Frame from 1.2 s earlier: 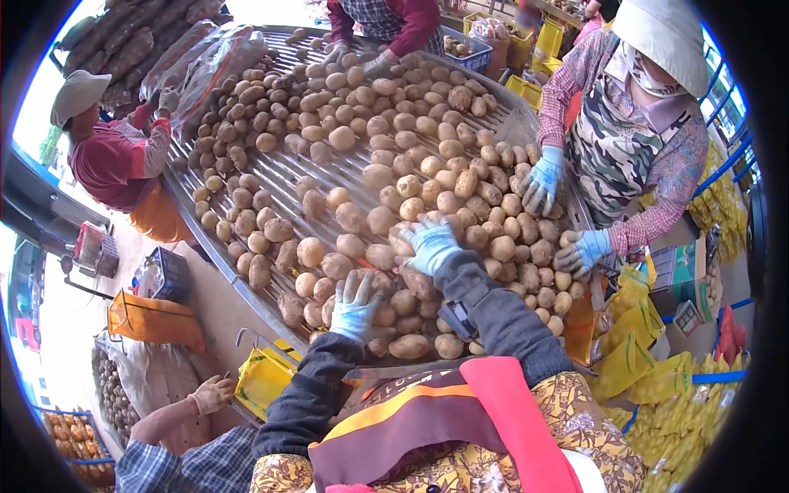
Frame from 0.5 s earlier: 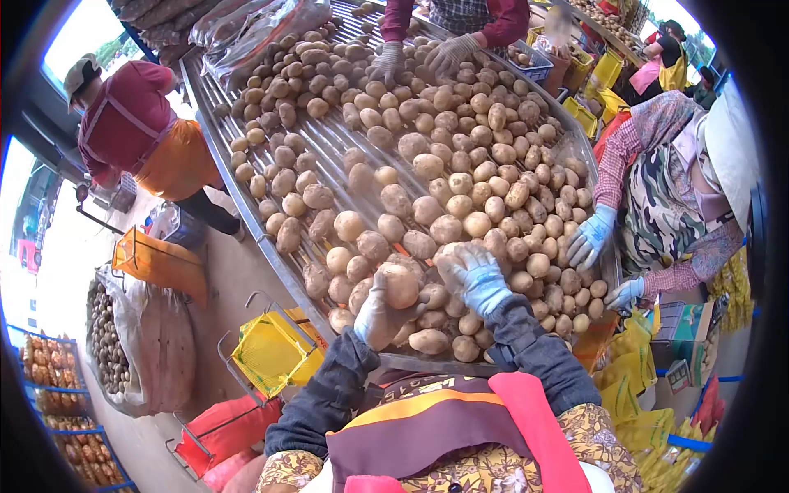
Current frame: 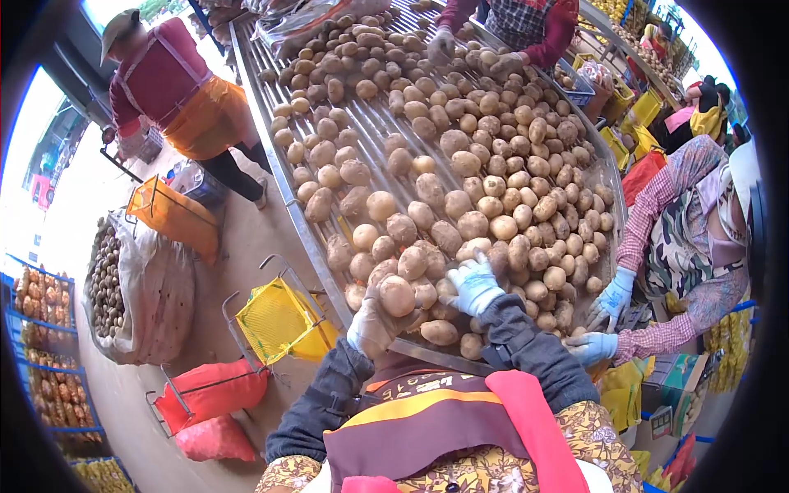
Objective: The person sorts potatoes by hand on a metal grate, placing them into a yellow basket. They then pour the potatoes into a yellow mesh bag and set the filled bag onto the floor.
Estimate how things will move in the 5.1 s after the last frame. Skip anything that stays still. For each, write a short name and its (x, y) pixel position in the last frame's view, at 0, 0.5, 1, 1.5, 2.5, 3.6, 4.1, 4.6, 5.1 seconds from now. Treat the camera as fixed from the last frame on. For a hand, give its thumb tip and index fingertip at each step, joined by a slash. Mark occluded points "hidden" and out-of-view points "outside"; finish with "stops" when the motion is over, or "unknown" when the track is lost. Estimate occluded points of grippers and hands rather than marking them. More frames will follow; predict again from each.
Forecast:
large round tan potato: (396, 296) (395, 306) (418, 293) (364, 317) hidden hidden hidden hidden hidden
large dusty brown potato: (449, 290) (461, 296) (484, 306) (396, 284) hidden hidden hidden hidden hidden
smooth golden potato: hidden hidden hidden hidden hidden (475, 274) (439, 312) (433, 314) (432, 330)
large oblong tan potato: hidden hidden hidden hidden hidden (518, 252) (502, 235) (482, 263) (471, 281)
left hand: (370, 280)/(399, 277) (385, 296)/(399, 288) (430, 299)/(399, 280) (342, 295)/(370, 291) (410, 341)/(432, 303) (472, 321)/(491, 299) (439, 281)/(449, 288) (444, 273)/(441, 256) (455, 285)/(469, 286)
right hand: (447, 294)/(453, 279) (450, 294)/(451, 284) (492, 296)/(483, 288) (401, 320)/(393, 292) (475, 351)/(501, 331) (532, 264)/(535, 251) (495, 257)/(501, 229) (502, 244)/(482, 247) (464, 282)/(478, 265)

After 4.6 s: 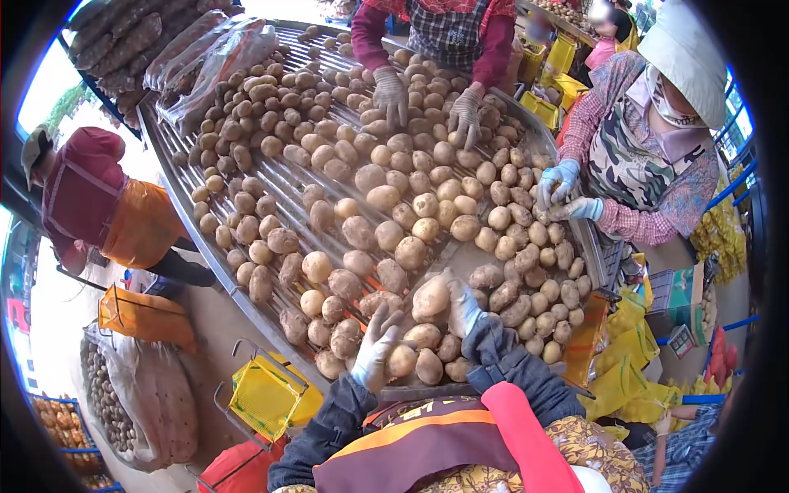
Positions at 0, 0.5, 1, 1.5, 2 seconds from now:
smooth golden potato: (401, 361) (404, 378) (288, 411) hidden hidden
large oblong tan potato: (432, 297) (422, 325) (283, 374) hidden hidden
oval tan potato: hidden hidden hidden (422, 335) (353, 366)
left hand: (392, 327)/(387, 306) (405, 339)/(424, 327) (259, 382)/(292, 372) (358, 351)/(332, 318) (324, 350)/(350, 340)
right hand: (445, 272)/(427, 279) (415, 332)/(425, 306) (387, 347)/(379, 317) (418, 272)/(398, 251) (396, 371)/(390, 341)

